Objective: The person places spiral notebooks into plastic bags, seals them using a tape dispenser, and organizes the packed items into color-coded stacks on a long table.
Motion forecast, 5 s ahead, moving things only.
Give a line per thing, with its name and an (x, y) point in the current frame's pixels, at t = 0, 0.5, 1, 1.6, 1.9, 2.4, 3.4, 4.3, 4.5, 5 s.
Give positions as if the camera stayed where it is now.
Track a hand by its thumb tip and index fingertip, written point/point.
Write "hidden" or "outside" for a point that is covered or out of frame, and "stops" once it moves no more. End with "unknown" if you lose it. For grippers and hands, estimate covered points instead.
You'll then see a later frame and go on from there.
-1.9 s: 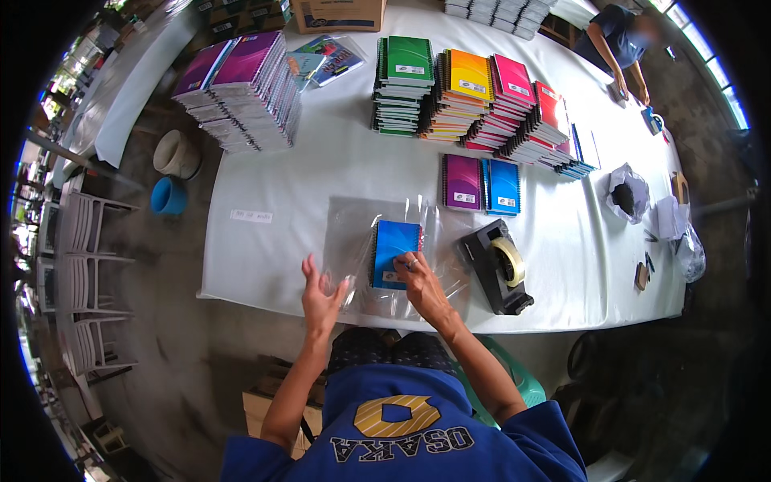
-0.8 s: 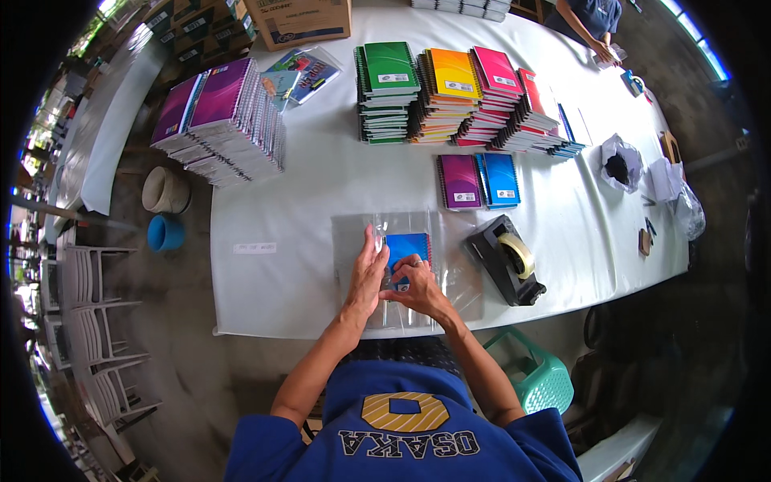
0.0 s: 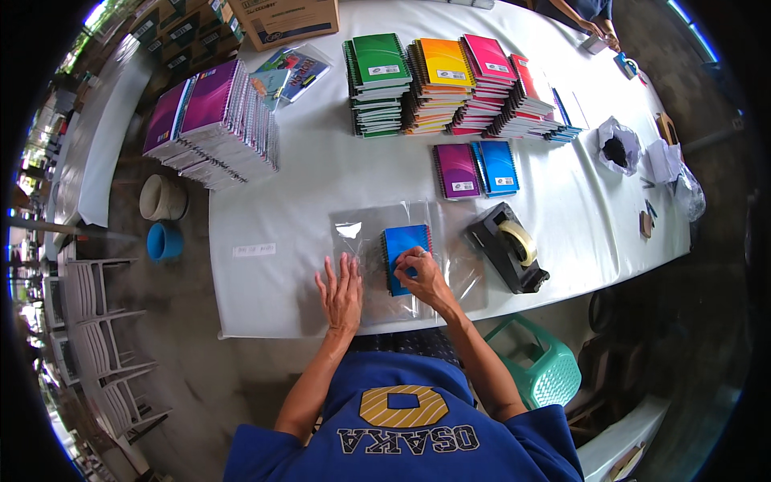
left hand: (357, 281)/(352, 257) (381, 298)/(346, 260) (357, 260)/(331, 227) (399, 257)/(421, 240) (392, 250)/(415, 245) (400, 257)/(420, 249) (401, 243)/(450, 207) (390, 253)/(434, 198) (398, 254)/(437, 197) (403, 256)/(440, 200)
right hand: (398, 273)/(399, 271) (384, 279)/(395, 274) (394, 275)/(399, 273) (397, 283)/(398, 276) (421, 283)/(410, 269) (438, 287)/(407, 267) (546, 267)/(549, 261) (524, 286)/(530, 282) (438, 270)/(448, 264) (403, 264)/(422, 255)

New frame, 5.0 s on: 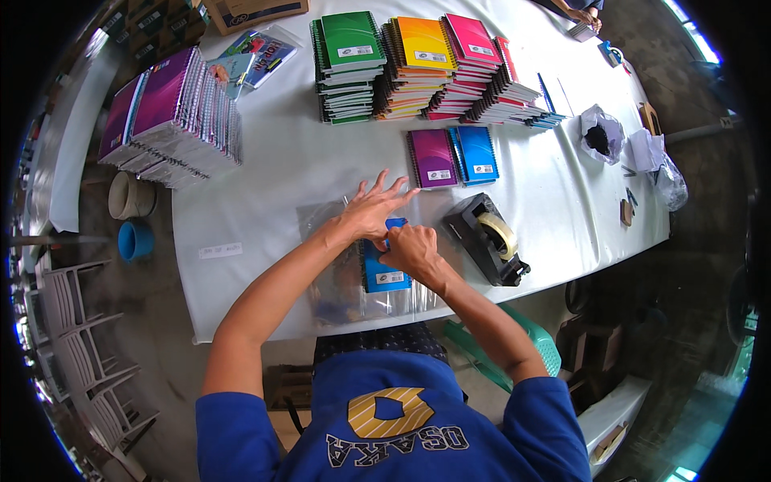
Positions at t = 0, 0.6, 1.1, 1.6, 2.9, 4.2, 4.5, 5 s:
bundle of spiral notebooks with blue and purple outer covers: (385, 255) (381, 254) (383, 260) (381, 247) stops
clear plastic wrapping sheet: (385, 258) (381, 254) (383, 260) (381, 247) (381, 246) (383, 240) stops
left hand: (377, 250)/(415, 189) (350, 206)/(337, 196) (375, 289)/(353, 228) (359, 279)/(349, 250) (368, 280)/(367, 253) (372, 265)/(380, 250) (374, 261)/(382, 236) (375, 254)/(389, 235)
right hand: (378, 258)/(397, 248) (383, 258)/(405, 230) (386, 288)/(409, 235) (407, 274)/(414, 242) (401, 282)/(402, 251) (387, 267)/(394, 255) (388, 257)/(398, 246) (391, 247)/(389, 236)

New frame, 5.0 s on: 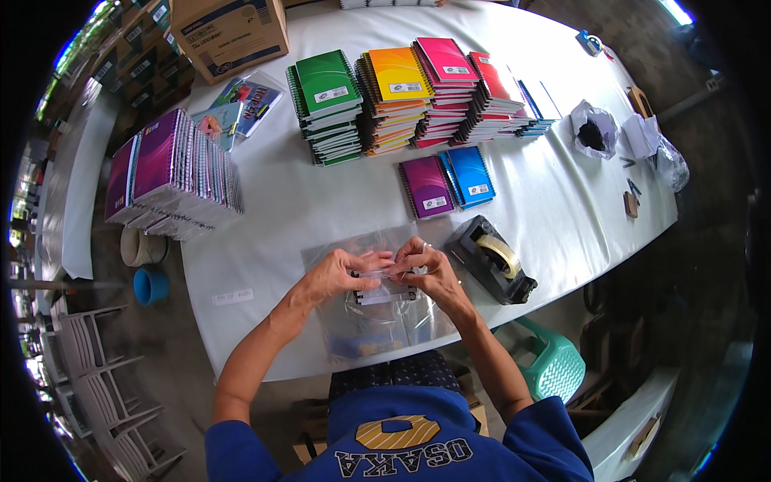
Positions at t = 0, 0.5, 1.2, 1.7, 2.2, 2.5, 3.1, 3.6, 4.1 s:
bundle of spiral notebooks with blue and purple outer covers: (384, 282) (385, 282) (377, 281) (377, 280) (387, 285) (392, 283) (387, 287) (398, 268) (379, 284)
clear plastic wrapping sheet: (384, 277) (385, 282) (377, 281) (377, 280) (387, 285) (392, 283) (387, 287) (398, 268) (379, 284)
left hand: (378, 292)/(390, 271) (364, 311)/(382, 272) (352, 302)/(378, 274) (354, 303)/(377, 275) (372, 306)/(389, 280) (390, 298)/(400, 260) (378, 318)/(366, 239) (318, 313)/(287, 273) (384, 319)/(343, 244)
right hand: (393, 283)/(390, 273) (407, 304)/(383, 286) (526, 286)/(519, 283) (537, 288)/(541, 289) (388, 304)/(391, 318) (393, 301)/(395, 312) (403, 300)/(410, 272) (376, 293)/(361, 270) (398, 307)/(391, 260)

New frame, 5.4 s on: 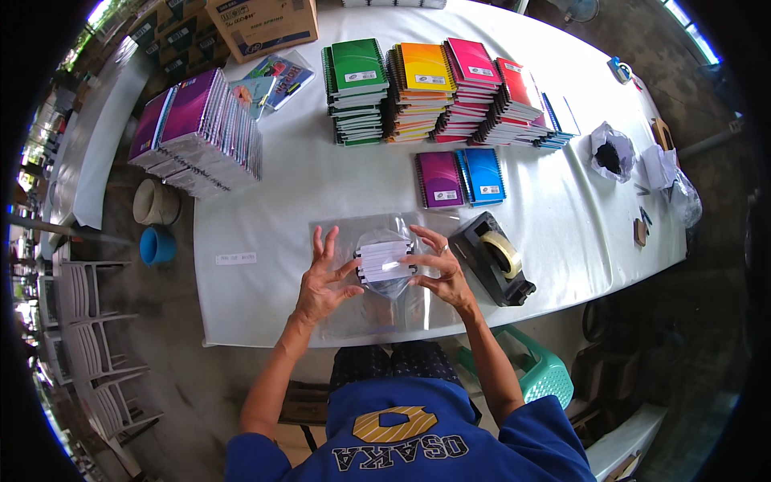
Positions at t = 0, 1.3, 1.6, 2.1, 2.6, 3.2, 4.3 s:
left hand: (362, 294)/(362, 265) (370, 293)/(381, 268) (376, 284)/(380, 264) (379, 259)/(379, 229) (379, 281)/(391, 247) (365, 286)/(387, 257) (371, 282)/(391, 256)
right hand: (408, 290)/(403, 259) (413, 291)/(413, 264) (399, 286)/(398, 270) (391, 264)/(397, 239) (399, 265)/(388, 251) (524, 267)/(524, 261) (400, 275)/(397, 288)

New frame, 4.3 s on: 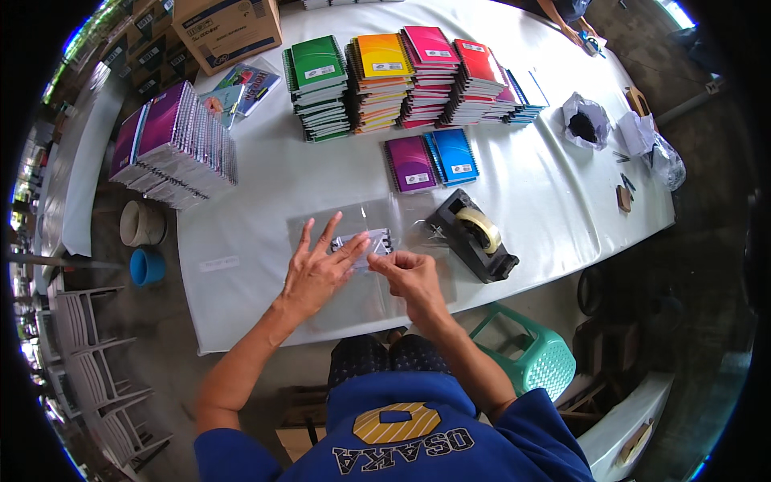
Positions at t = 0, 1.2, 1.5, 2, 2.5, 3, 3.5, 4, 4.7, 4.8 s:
bundle of spiral notebooks with blue and purple outer covers: (363, 249) (414, 287) (420, 284) (107, 127) (116, 134) stops
clear plastic wrapping sheet: (363, 249) (414, 287) (420, 284) (107, 127) (116, 134) stops
black tape dispenser: (472, 235) (472, 235) (472, 235) (472, 235) (472, 235) (472, 235) (472, 235) (468, 227) (451, 236) (451, 239)
left hand: (349, 272)/(365, 243) (350, 264)/(351, 235) (354, 266)/(357, 238) (354, 266)/(354, 241) (357, 275)/(353, 244) (357, 283)/(353, 251) (404, 289)/(410, 257) (403, 290)/(415, 267) (423, 298)/(436, 290) (416, 298)/(431, 287)
right hand: (373, 259)/(374, 273) (425, 280)/(424, 277) (436, 286)/(441, 256) (101, 128)/(136, 94) (248, 147)/(263, 142) (412, 296)/(406, 274) (484, 286)/(517, 253) (466, 274)/(497, 255) (442, 284)/(480, 266) (441, 284)/(478, 268)

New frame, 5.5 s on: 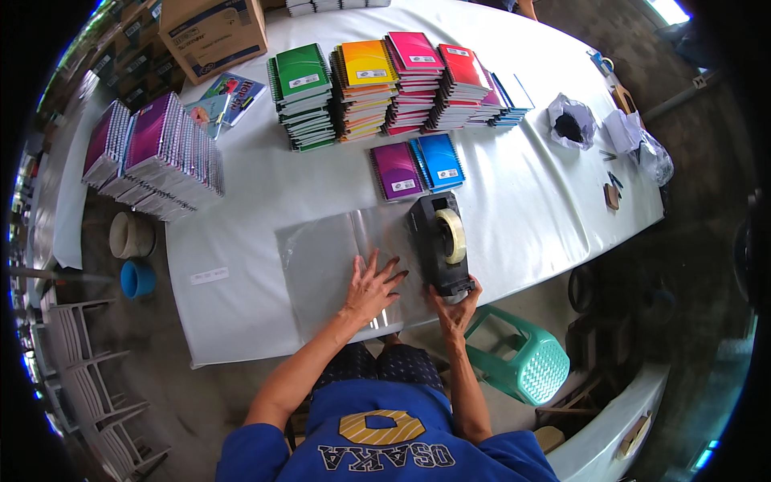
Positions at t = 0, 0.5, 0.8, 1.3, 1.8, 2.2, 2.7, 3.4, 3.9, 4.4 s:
purple spiral notebook: (492, 90) (492, 90) (492, 90) (492, 90) (489, 84) (529, 74) (378, 168) (326, 184) (362, 181) (403, 114)
blue spiral notebook: (440, 160) (440, 160) (440, 160) (440, 160) (440, 160) (440, 160) (437, 165) (342, 200) (377, 185) (413, 140)
purple spiral notebook: (396, 170) (396, 170) (396, 170) (396, 170) (396, 170) (396, 170) (396, 170) (395, 178) (414, 185) (425, 137)
left hand: (397, 297)/(405, 272) (382, 276)/(381, 223) unknown
right hand: (432, 288)/(469, 274) (489, 282)/(509, 264) (503, 167)/(506, 156) (483, 116)/(479, 96) (494, 110)/(487, 97) (540, 113)/(538, 101) (440, 175)/(456, 167) (401, 178)/(415, 163) (407, 169)/(394, 171) (465, 73)/(481, 83)

